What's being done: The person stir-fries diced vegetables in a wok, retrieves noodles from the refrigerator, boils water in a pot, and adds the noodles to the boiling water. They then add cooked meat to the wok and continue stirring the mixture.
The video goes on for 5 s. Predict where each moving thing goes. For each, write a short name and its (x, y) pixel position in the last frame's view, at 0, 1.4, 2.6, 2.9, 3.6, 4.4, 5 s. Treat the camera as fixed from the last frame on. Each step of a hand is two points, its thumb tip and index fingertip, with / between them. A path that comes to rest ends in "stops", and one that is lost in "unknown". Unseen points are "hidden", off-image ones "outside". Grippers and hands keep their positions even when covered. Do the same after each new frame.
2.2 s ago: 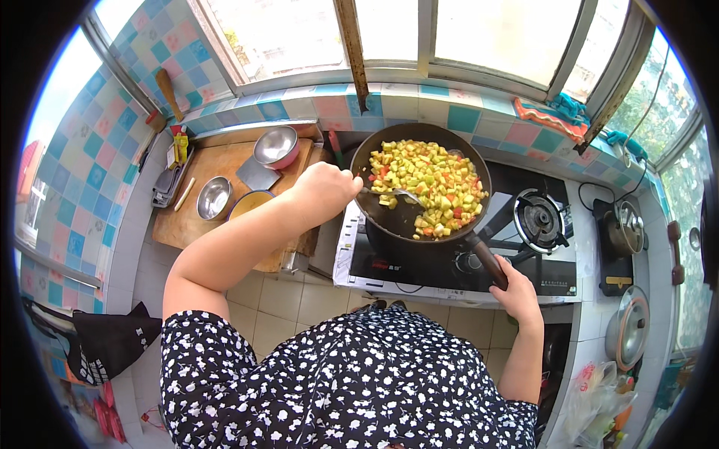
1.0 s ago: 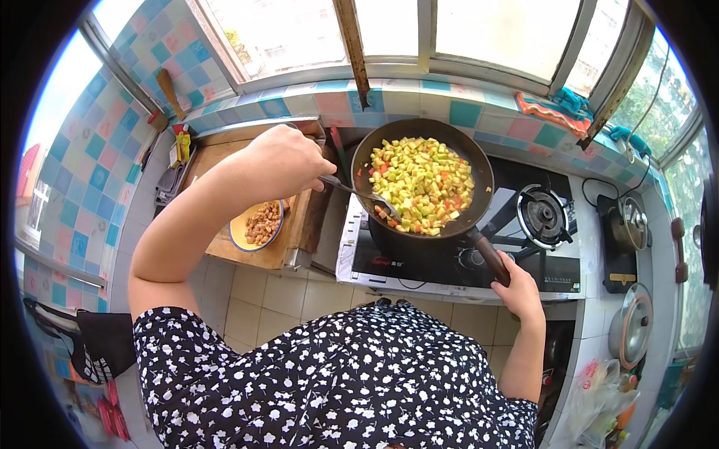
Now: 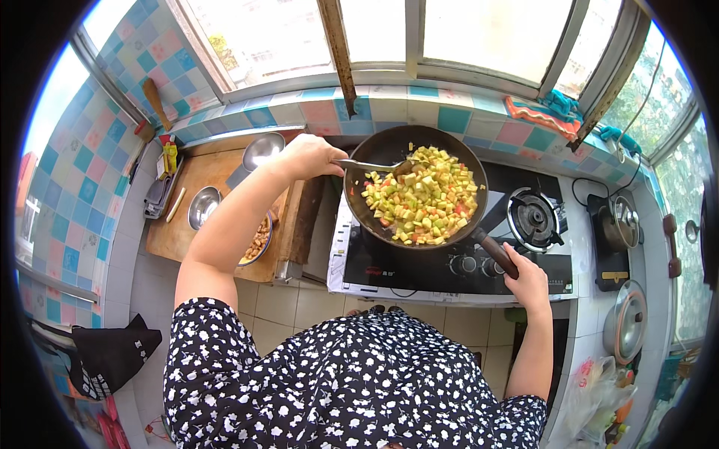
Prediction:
metal spatula: (373, 167) (354, 212) (372, 206) (389, 211) (385, 170) (391, 206) (418, 148)
left hand: (342, 177)/(342, 159) (296, 207)/(315, 195) (315, 216)/(335, 201) (335, 199)/(364, 189) (344, 179)/(360, 160) (339, 195)/(363, 182) (390, 156)/(383, 151)

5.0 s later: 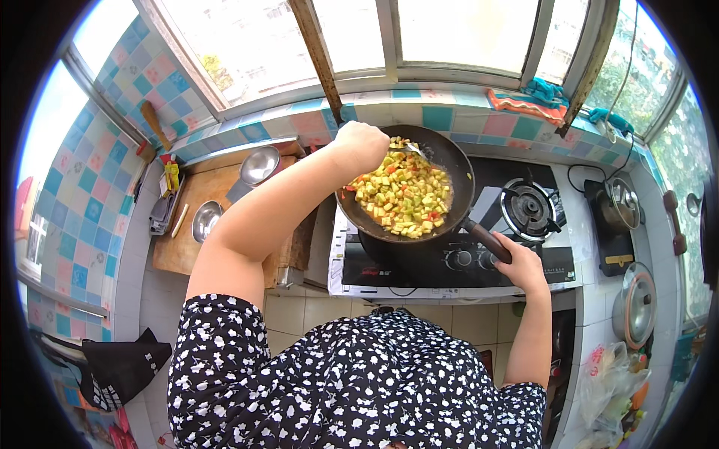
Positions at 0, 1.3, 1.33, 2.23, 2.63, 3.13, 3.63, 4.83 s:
metal spatula: (402, 147) (339, 165) (336, 162) (422, 171) (368, 197) (414, 216) (459, 193) (438, 190)
yellow bowl with blue rim: (246, 245) (246, 245) (246, 245) (246, 245) (246, 245) (246, 245) (249, 233) (393, 144)
left hand: (375, 157)/(369, 154) (304, 167)/(298, 175) (306, 164)/(297, 173) (385, 170)/(392, 161) (344, 221)/(345, 196) (263, 257)/(283, 265) (261, 258)/(266, 248) (394, 144)/(371, 119)
right hand: (499, 265)/(498, 232) (501, 265)/(500, 232) (500, 264)/(499, 232) (499, 267)/(498, 232) (439, 250)/(441, 229) (423, 228)/(411, 231) (496, 222)/(494, 203) (476, 215)/(474, 192)

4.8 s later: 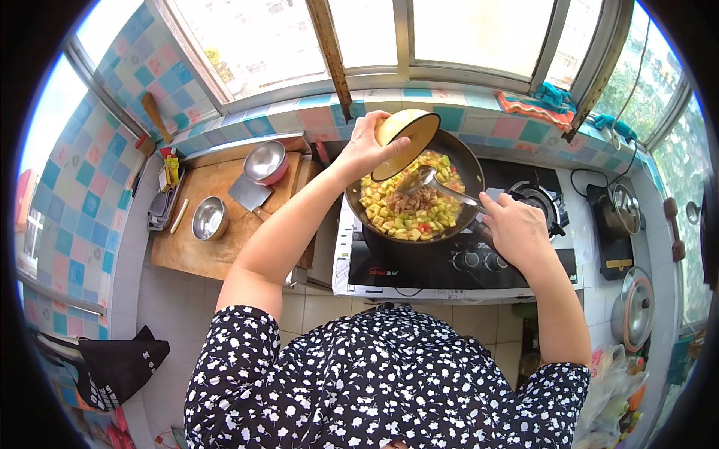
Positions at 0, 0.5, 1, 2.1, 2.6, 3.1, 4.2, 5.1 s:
metal spatula: (451, 192) (440, 172) (463, 215) (459, 195) (475, 167) (443, 190) (385, 216) (339, 165)
yellow bowl with blue rim: (406, 144) (394, 141) (271, 178) (249, 228) (251, 230) stops
left hand: (407, 144)/(383, 117) (383, 125)/(369, 119) (236, 187)/(257, 178) (241, 239)/(254, 238) (258, 253)/(265, 259) (255, 249)/(265, 254) (359, 250)/(366, 225) (305, 179)/(299, 181)
right hand: (488, 218)/(486, 195) (477, 211)/(477, 186) (506, 231)/(502, 216) (496, 211)/(495, 200) (499, 168)/(507, 176) (491, 201)/(488, 187) (510, 245)/(515, 226) (487, 290)/(497, 263)

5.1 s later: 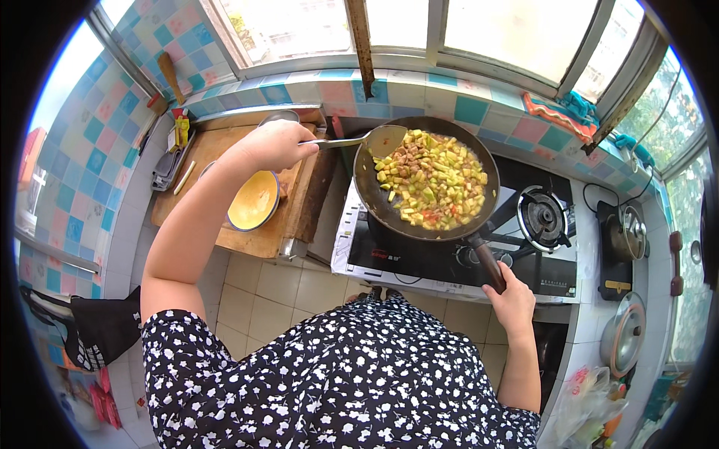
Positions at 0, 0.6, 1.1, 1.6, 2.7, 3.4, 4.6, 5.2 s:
metal spatula: (353, 141) (396, 164) (368, 196) (365, 138) (385, 174) (396, 155) (382, 183) (419, 138)
left hand: (316, 151)/(309, 153) (348, 165)/(360, 153) (318, 203)/(333, 189) (344, 141)/(326, 142) (345, 182)/(347, 167) (370, 162)/(367, 153) (314, 179)/(329, 164) (375, 137)/(377, 126)
right hand: (487, 288)/(500, 262) (480, 292)/(481, 282) (466, 297)/(469, 281) (465, 293)/(470, 281) (467, 291)/(470, 276) (467, 291)/(471, 279) (471, 290)/(476, 280) (472, 290)/(477, 280)

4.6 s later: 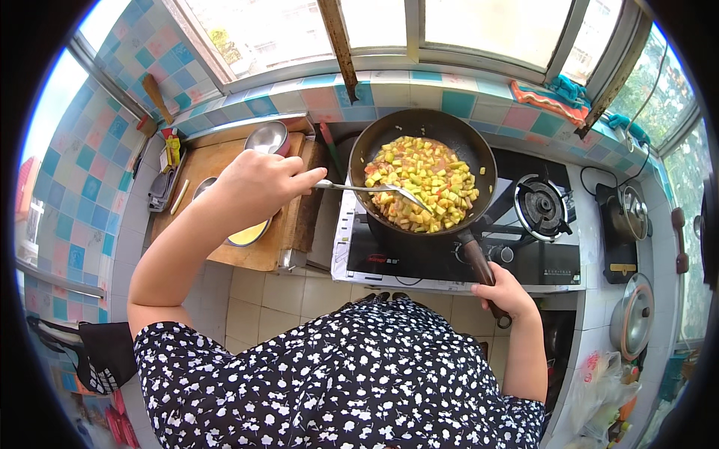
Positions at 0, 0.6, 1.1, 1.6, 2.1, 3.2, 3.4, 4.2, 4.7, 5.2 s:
metal spatula: (371, 189) (405, 138) (428, 174) (395, 189) (440, 159) (359, 195) (380, 193) (359, 123) (403, 123) (443, 157)
left hand: (302, 191)/(315, 174) (361, 142)/(362, 131) (380, 152)/(411, 156) (355, 198)/(359, 181) (395, 159)/(409, 147) (315, 203)/(330, 185) (338, 205)/(347, 187) (344, 131)/(330, 132) (383, 129)/(372, 127) (397, 144)/(422, 137)

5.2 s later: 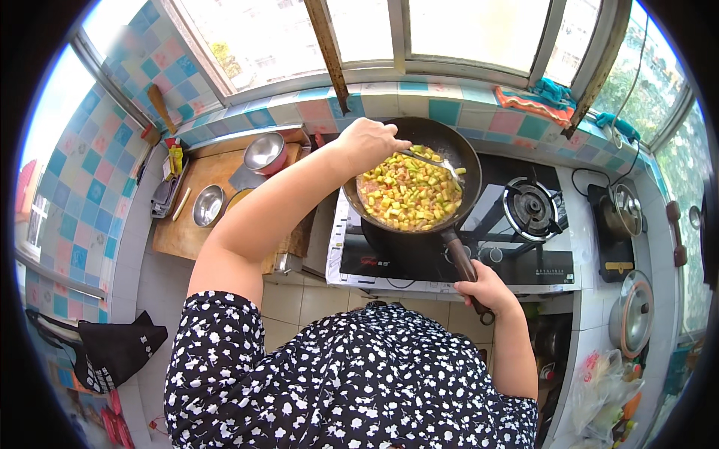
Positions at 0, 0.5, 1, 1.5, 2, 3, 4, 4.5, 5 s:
metal spatula: (429, 161) (411, 161) (424, 174) (437, 175) (429, 178) (386, 203) (416, 162) (385, 146) (360, 208)
left hand: (386, 150)/(409, 142) (382, 160)/(382, 147) (397, 173)/(388, 166) (406, 170)/(403, 167) (401, 197)/(411, 183) (346, 205)/(349, 194) (375, 161)/(393, 151) (361, 160)/(365, 148) (322, 231)/(332, 208)

